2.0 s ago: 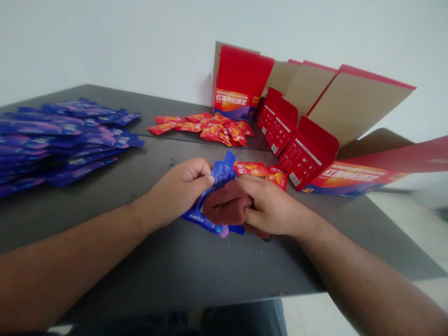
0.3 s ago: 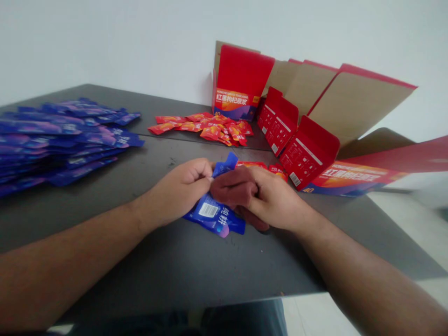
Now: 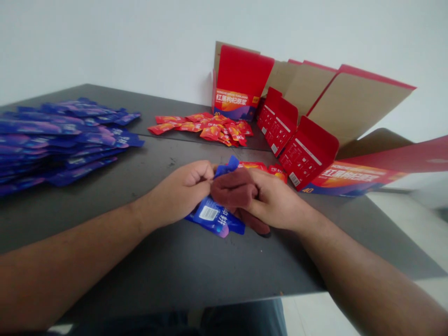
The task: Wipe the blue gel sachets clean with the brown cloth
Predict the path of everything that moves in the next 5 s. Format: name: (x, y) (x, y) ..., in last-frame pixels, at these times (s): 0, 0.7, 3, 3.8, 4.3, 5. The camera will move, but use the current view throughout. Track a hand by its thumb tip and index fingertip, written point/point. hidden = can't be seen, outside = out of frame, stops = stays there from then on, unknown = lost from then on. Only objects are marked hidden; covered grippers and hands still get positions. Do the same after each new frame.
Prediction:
brown cloth: (235, 191) (241, 181) (239, 184) (239, 185) (248, 174) (249, 174)
right hand: (239, 194)/(227, 182) (240, 186)/(229, 171) (241, 190)/(230, 177) (241, 189)/(230, 175) (243, 178)/(237, 161) (244, 177)/(238, 161)

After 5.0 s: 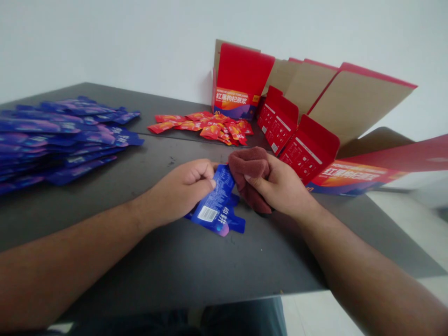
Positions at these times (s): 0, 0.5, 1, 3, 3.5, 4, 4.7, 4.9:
brown cloth: (249, 173) (246, 177) (249, 173) (226, 202) (219, 219) (226, 200) (220, 215) (222, 207)
blue gel sachet: (216, 196) (214, 197) (215, 196) (217, 177) (216, 180) (216, 175) stops
left hand: (215, 183)/(205, 188) (215, 183)/(205, 188) (214, 183)/(205, 188) (212, 173)/(203, 181) stops
right hand: (244, 176)/(238, 160) (243, 177)/(235, 162) (246, 176)/(241, 161) (241, 207)/(241, 203) (239, 216)/(240, 214) (240, 207)/(243, 204) (238, 215)/(239, 212) (238, 211)/(239, 209)

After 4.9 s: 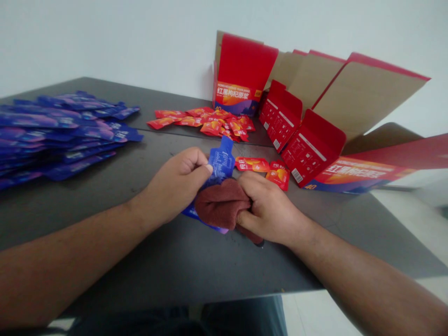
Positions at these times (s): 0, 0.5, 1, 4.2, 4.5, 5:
brown cloth: (223, 204) (219, 214) (224, 202) (237, 186) (221, 220) (226, 204)
blue gel sachet: (218, 173) (217, 176) (218, 172) (213, 193) (217, 182) (219, 176)
right hand: (238, 209)/(240, 206) (240, 212)/(240, 209) (241, 208)/(242, 205) (242, 197)/(240, 190) (240, 217)/(243, 216) (241, 209)/(245, 206)

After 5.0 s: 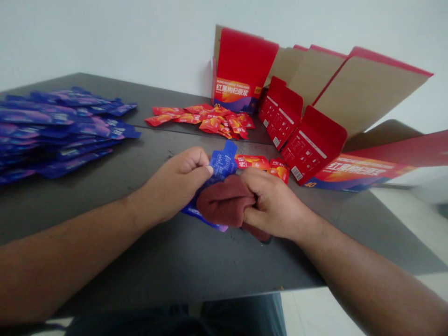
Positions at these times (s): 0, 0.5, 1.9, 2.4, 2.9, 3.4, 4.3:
brown cloth: (225, 202) (228, 195) (216, 220) (223, 203) (221, 204) (216, 213) (230, 195)
blue gel sachet: (218, 173) (219, 169) (220, 175) (221, 170) (221, 169) (221, 173) (215, 181)
right hand: (240, 206)/(244, 203) (242, 203)/(246, 201) (232, 215)/(232, 213) (240, 205)/(244, 205) (237, 207)/(243, 205) (234, 211)/(237, 210) (239, 197)/(233, 187)

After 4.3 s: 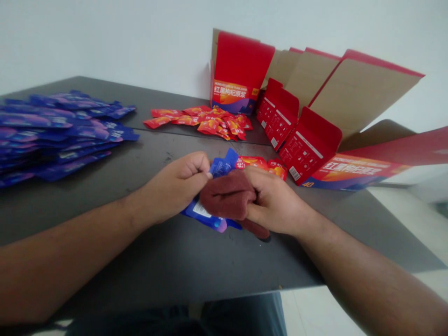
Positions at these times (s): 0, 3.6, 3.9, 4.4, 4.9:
brown cloth: (227, 195) (251, 167) (254, 163) (254, 159) (255, 158)
left hand: (212, 176)/(203, 181) (80, 155)/(85, 154) (165, 181)/(171, 174) (206, 186)/(218, 169) (207, 180)/(211, 168)
right hand: (237, 198)/(230, 187) (244, 166)/(244, 157) (248, 164)/(249, 155) (250, 160)/(251, 151) (251, 161)/(252, 151)

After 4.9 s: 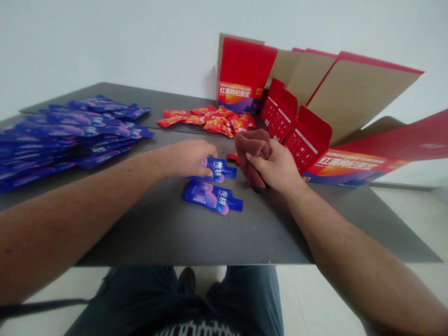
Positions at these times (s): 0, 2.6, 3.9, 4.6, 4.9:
brown cloth: (252, 153) (221, 206) (229, 160) (225, 164) (222, 169)
blue gel sachet: (214, 170) (189, 136) (215, 179) (212, 185) (211, 186)
left hand: (211, 172)/(215, 162) (185, 131)/(180, 128) (216, 169)/(211, 167) stops
right hand: (248, 155)/(250, 147) (225, 212)/(218, 207) (236, 165)/(238, 163) (234, 169)/(234, 166) (233, 173)/(232, 170)

